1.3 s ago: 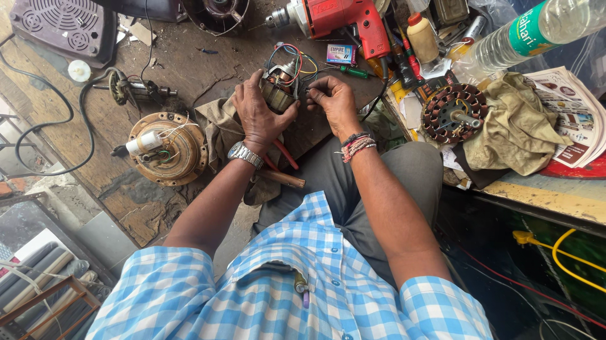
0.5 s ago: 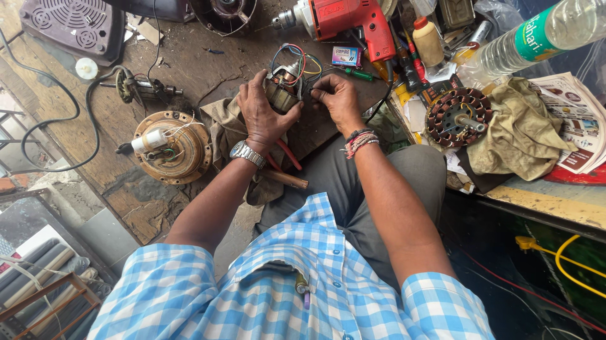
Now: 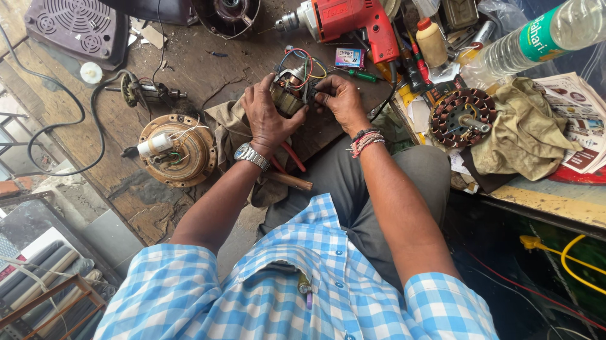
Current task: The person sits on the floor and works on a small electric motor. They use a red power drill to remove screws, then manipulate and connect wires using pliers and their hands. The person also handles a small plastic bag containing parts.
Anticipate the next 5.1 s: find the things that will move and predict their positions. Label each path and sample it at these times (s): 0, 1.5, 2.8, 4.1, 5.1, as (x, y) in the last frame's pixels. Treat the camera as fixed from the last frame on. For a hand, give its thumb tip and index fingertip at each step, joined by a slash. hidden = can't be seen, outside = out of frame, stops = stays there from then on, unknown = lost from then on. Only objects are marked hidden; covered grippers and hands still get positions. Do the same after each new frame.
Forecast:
left hand: (301, 109)/(271, 73) (294, 121)/(256, 81) (282, 122)/(261, 100) (271, 118)/(247, 91) (283, 127)/(250, 91)

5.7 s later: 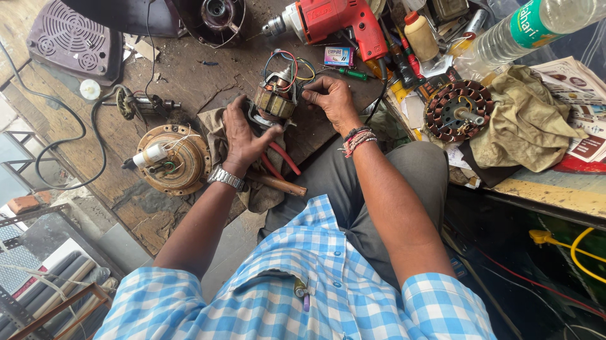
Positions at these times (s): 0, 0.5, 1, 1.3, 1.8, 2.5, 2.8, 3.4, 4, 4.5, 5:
small electric motor with coloured wires: (276, 99) (276, 100) (275, 101) (275, 99) (275, 100) (286, 88) (287, 86) (279, 86) stops
left hand: (280, 127)/(246, 94) (276, 122)/(245, 90) (272, 120)/(246, 90) (276, 126)/(246, 92) (274, 121)/(246, 90) (306, 104)/(264, 49) (298, 99)/(252, 38) (299, 98)/(249, 42) (300, 93)/(248, 41) stops

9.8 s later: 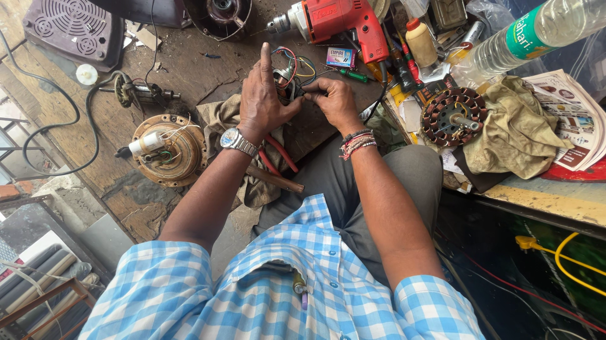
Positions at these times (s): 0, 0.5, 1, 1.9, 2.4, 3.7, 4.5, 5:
left hand: (299, 100)/(260, 42) (299, 99)/(260, 42) (303, 100)/(262, 41) (301, 103)/(265, 41) (293, 84)/(258, 38) (250, 53)/(269, 42) (230, 28)/(286, 36) unknown
right hand: (306, 94)/(304, 86) (307, 94)/(305, 87) (308, 95)/(305, 88) (336, 100)/(339, 87) (311, 133)/(311, 123) (280, 115)/(272, 72) (283, 115)/(283, 79) (306, 143)/(313, 125)

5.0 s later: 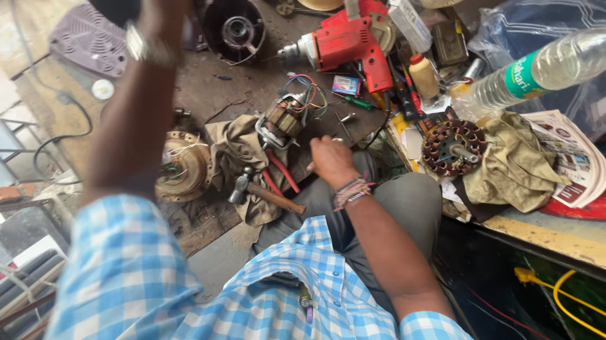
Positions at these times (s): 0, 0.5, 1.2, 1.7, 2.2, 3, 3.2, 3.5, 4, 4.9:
clear plastic bag of parts: hidden hidden hidden hidden hidden (330, 128) (332, 119) (337, 119) (318, 115) (344, 113)
right hand: (309, 164)/(317, 147) (313, 162)/(318, 143) (319, 169)/(323, 152) (315, 166)/(320, 150) (310, 164)/(321, 148) (346, 131)/(344, 125) (353, 119)/(353, 112) (365, 114)/(359, 113) (344, 129)/(341, 117) (345, 123)/(342, 110)

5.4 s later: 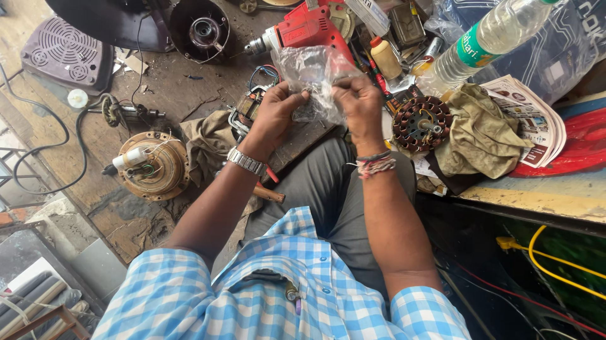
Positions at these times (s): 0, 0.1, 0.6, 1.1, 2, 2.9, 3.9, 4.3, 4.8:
clear plastic bag of parts: (315, 83) (319, 82) (313, 79) (370, 39) (438, 67) stops
thin white wire sleeve: hidden hidden hidden (446, 69) (300, 105) (296, 99) (344, 79) (364, 71) (247, 71)
left hand: (308, 95)/(314, 86) (310, 95)/(315, 85) (305, 89)/(309, 84) (364, 43)/(367, 38) (295, 95)/(297, 96) (291, 101)/(287, 100) (290, 111)/(284, 110) (293, 118)/(291, 121) (241, 90)/(245, 97)
right hand: (333, 90)/(332, 87) (334, 92)/(334, 88) (354, 78)/(355, 74) (457, 80)/(454, 75) (302, 112)/(303, 106) (301, 105)/(300, 102) (302, 108)/(297, 105) (342, 73)/(331, 69) (257, 169)/(266, 154)

